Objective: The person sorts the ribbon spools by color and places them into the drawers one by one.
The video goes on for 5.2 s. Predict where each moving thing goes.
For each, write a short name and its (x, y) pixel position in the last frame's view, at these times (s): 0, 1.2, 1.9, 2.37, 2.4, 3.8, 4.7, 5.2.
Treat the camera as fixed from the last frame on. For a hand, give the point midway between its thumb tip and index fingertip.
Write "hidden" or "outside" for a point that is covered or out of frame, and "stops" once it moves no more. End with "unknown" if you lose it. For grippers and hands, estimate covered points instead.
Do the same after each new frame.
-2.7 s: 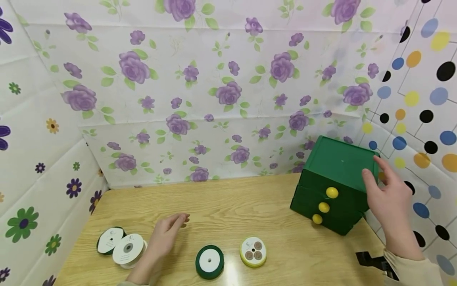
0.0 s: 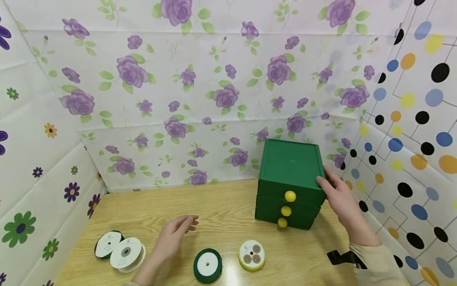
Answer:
green drawer cabinet with yellow knobs: (290, 181) (240, 182) (224, 182) stops
green drawer with yellow knob: (290, 191) (241, 194) (225, 194) (222, 194) (222, 194) (222, 193) (222, 195) (223, 199)
left hand: (194, 214) (194, 212) (201, 211) (209, 206) (210, 205) (223, 195) (223, 197) (225, 206)
right hand: (316, 169) (263, 165) (246, 164) (243, 164) stops

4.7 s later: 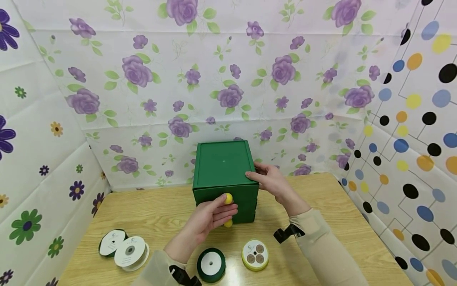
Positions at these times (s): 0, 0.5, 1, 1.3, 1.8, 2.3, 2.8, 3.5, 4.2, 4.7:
green drawer with yellow knob: (226, 195) (227, 199) (228, 204) (228, 205) (228, 205) (227, 203) (228, 205) (228, 209) (229, 213) (229, 214)
left hand: (227, 197) (229, 206) (230, 216) (231, 219) (231, 218) (230, 217) (230, 221) (230, 230) (231, 239) (231, 241)

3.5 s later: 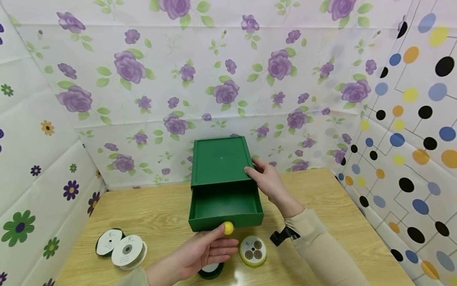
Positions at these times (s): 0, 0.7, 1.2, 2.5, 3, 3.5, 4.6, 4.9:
left hand: (227, 228) (228, 236) (229, 238) (205, 258) (210, 261) stops

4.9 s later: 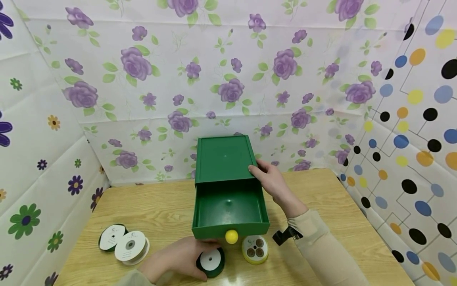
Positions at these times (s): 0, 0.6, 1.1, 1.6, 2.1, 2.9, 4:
green ribbon spool: (211, 261) (199, 258) (170, 247) (162, 229) (164, 217) (185, 208) (232, 203)
left hand: (214, 259) (203, 254) (177, 242) (171, 225) (172, 215) (191, 207) (236, 203)

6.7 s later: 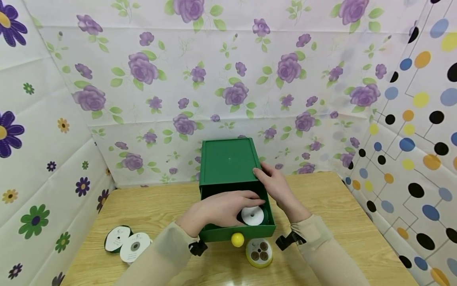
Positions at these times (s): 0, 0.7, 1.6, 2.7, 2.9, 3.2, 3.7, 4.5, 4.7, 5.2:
left hand: (253, 213) (250, 207) (237, 194) (165, 214) (152, 217) (139, 219) (114, 219) (119, 239) (123, 239) (126, 240)

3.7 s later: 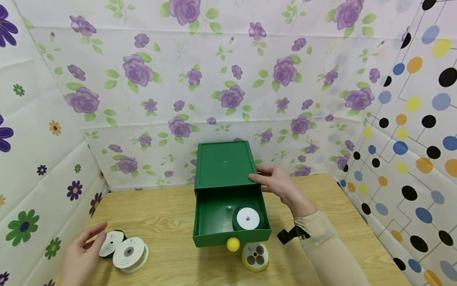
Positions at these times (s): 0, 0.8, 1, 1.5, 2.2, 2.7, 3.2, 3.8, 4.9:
green ribbon spool with printed label: (111, 243) (111, 243) (112, 243) (113, 244) (117, 242) (118, 242) (118, 242) (118, 242) (106, 233)
left hand: (107, 223) (113, 244) (116, 244) (120, 244) (119, 239) (121, 239) (122, 239) (119, 239) (109, 228)

